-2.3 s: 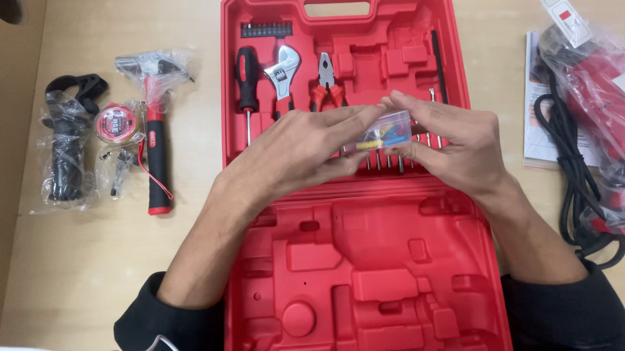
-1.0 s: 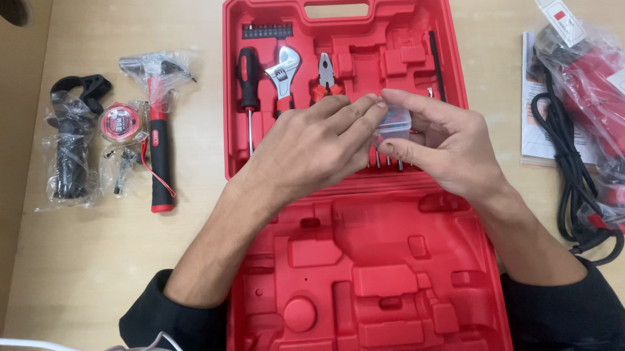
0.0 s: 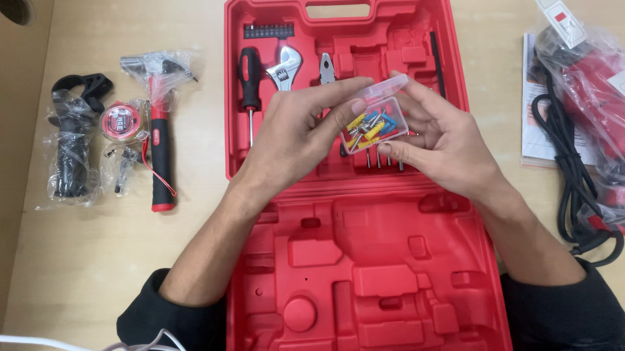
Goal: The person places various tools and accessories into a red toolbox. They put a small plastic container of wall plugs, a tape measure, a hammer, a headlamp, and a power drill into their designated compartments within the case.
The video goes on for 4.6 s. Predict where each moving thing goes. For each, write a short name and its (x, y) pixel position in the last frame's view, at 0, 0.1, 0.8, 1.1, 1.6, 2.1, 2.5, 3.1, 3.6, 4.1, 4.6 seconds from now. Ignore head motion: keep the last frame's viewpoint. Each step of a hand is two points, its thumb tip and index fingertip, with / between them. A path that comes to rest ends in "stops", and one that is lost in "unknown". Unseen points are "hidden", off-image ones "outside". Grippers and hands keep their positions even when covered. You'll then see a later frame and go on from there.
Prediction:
small clear plastic box of wall plugs: (375, 121) (377, 121) (387, 135) (389, 138) (384, 137) (380, 131) (378, 125) (380, 120) (394, 121) (405, 117) (408, 126)
left hand: (362, 105)/(368, 76) (360, 115)/(368, 83) (379, 129)/(391, 94) (380, 133)/(392, 98) (378, 119)/(389, 87) (366, 115)/(375, 87) (370, 109)/(378, 78) (369, 104)/(371, 72) (375, 125)/(386, 91) (378, 142)/(397, 110) (386, 142)/(401, 111)
right hand: (384, 145)/(393, 70) (386, 142)/(394, 69) (385, 130)/(394, 78) (381, 141)/(394, 83) (391, 127)/(389, 78) (394, 133)/(393, 76) (392, 136)/(395, 73) (389, 147)/(397, 74) (411, 130)/(417, 76) (406, 134)/(412, 74) (394, 138)/(408, 76)

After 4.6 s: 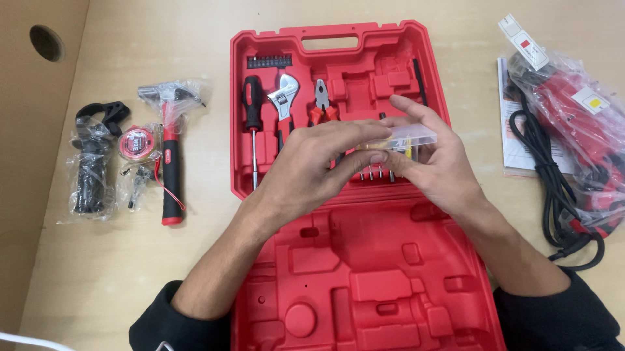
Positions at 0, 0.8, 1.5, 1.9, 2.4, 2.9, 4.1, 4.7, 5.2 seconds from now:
small clear plastic box of wall plugs: (395, 143) (390, 151) (384, 150) (373, 139) (388, 129) (385, 128) (370, 122) (364, 87) (363, 82)
left hand: (375, 157)/(387, 130) (376, 146)/(388, 124) (372, 142)/(376, 124) (354, 120)/(355, 105) (372, 174)/(382, 109) (373, 158)/(380, 108) (350, 157)/(342, 100) (339, 155)/(336, 112) (358, 109)/(351, 56)
right hand: (384, 154)/(394, 99) (380, 160)/(387, 107) (386, 149)/(389, 106) (384, 166)/(390, 92) (402, 137)/(412, 83) (405, 137)/(408, 82) (385, 152)/(379, 117) (372, 104)/(366, 87) (375, 100)/(367, 79)

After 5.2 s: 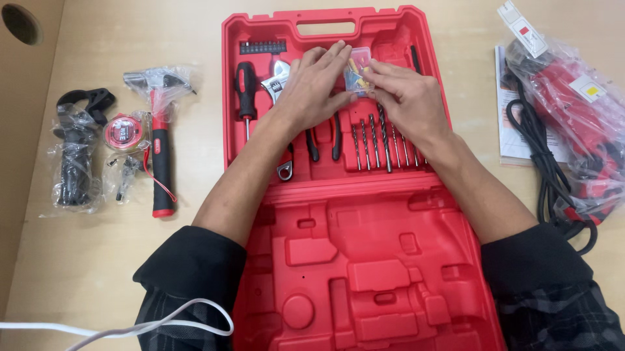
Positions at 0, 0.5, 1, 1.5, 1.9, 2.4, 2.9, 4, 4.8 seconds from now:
left hand: (354, 99)/(348, 45) (348, 98)/(359, 61) (355, 98)/(361, 61) (356, 96)/(359, 61) (353, 92)/(345, 42) (355, 95)/(355, 51) (350, 95)/(353, 51) (350, 95)/(357, 56) (350, 96)/(360, 58)

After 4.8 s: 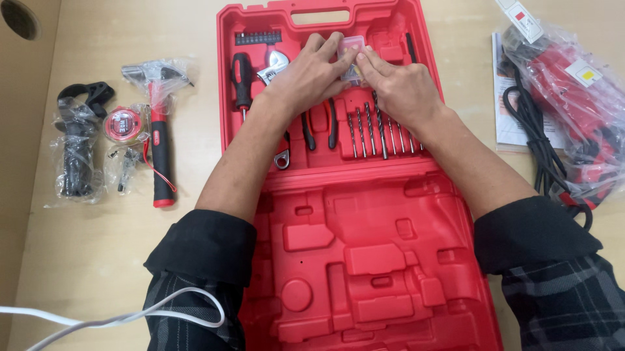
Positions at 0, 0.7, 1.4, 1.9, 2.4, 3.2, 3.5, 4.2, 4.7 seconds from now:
round red tape measure: (122, 124) (122, 124) (122, 124) (122, 124) (122, 124) (118, 105) (116, 98) (342, 95) (348, 95)
left hand: (344, 86)/(353, 47) (353, 91)/(345, 51) (341, 85)/(345, 48) (342, 85)/(346, 49) (345, 84)/(348, 49) (139, 121)/(120, 117) (142, 97)/(104, 87) (343, 120)/(346, 73) (351, 112)/(358, 72)
right hand: (377, 76)/(362, 57) (360, 87)/(359, 62) (364, 80)/(355, 60) (361, 82)/(353, 60) (363, 82)/(355, 61) (362, 84)/(355, 62) (362, 85)/(357, 70) (375, 84)/(367, 80) (381, 84)/(392, 100)

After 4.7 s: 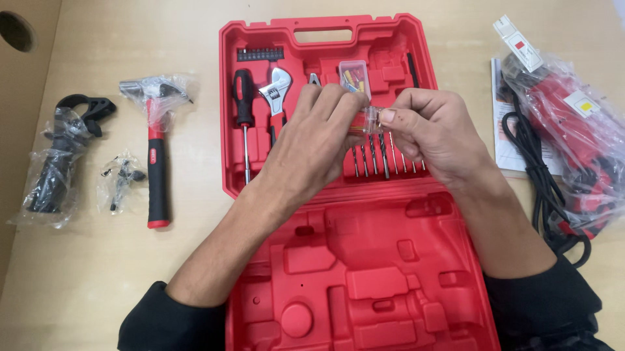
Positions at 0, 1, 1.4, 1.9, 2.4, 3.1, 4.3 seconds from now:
round red tape measure: (355, 121) (339, 131) (340, 133) (308, 120) (275, 109) (333, 117) (414, 22)
left hand: (357, 138)/(367, 101) (347, 137)/(354, 115) (352, 139)/(353, 107) (314, 129)/(307, 97) (283, 116)/(277, 87) (347, 115)/(348, 97) (406, 54)/outside
right hand: (388, 111)/(398, 127) (528, 41)/(517, 77) (552, 58)/(539, 84) outside outside (394, 117)/(375, 122) (424, 30)/outside

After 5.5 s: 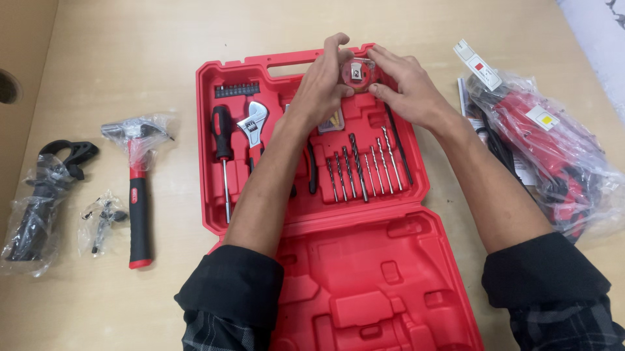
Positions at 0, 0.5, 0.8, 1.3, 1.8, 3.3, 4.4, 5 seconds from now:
round red tape measure: (358, 72) (357, 74) (357, 79) (358, 74) (360, 73) (343, 89) (343, 89) hidden
open red plastic toolbox: (320, 222) (320, 222) (320, 222) (320, 222) (320, 222) (320, 222) (324, 225) (321, 150)
left hand: (349, 93)/(345, 40) (347, 90)/(353, 58) (344, 97)/(344, 81) (356, 87)/(351, 45) (353, 89)/(352, 61) (111, 185)/(108, 162) (157, 184)/(117, 173) (128, 178)/(103, 167)
right hand: (372, 92)/(370, 49) (386, 83)/(372, 66) (380, 86)/(370, 69) (379, 82)/(372, 71) (381, 83)/(372, 76) (383, 99)/(375, 87) (354, 231)/(325, 164) (365, 151)/(371, 92)

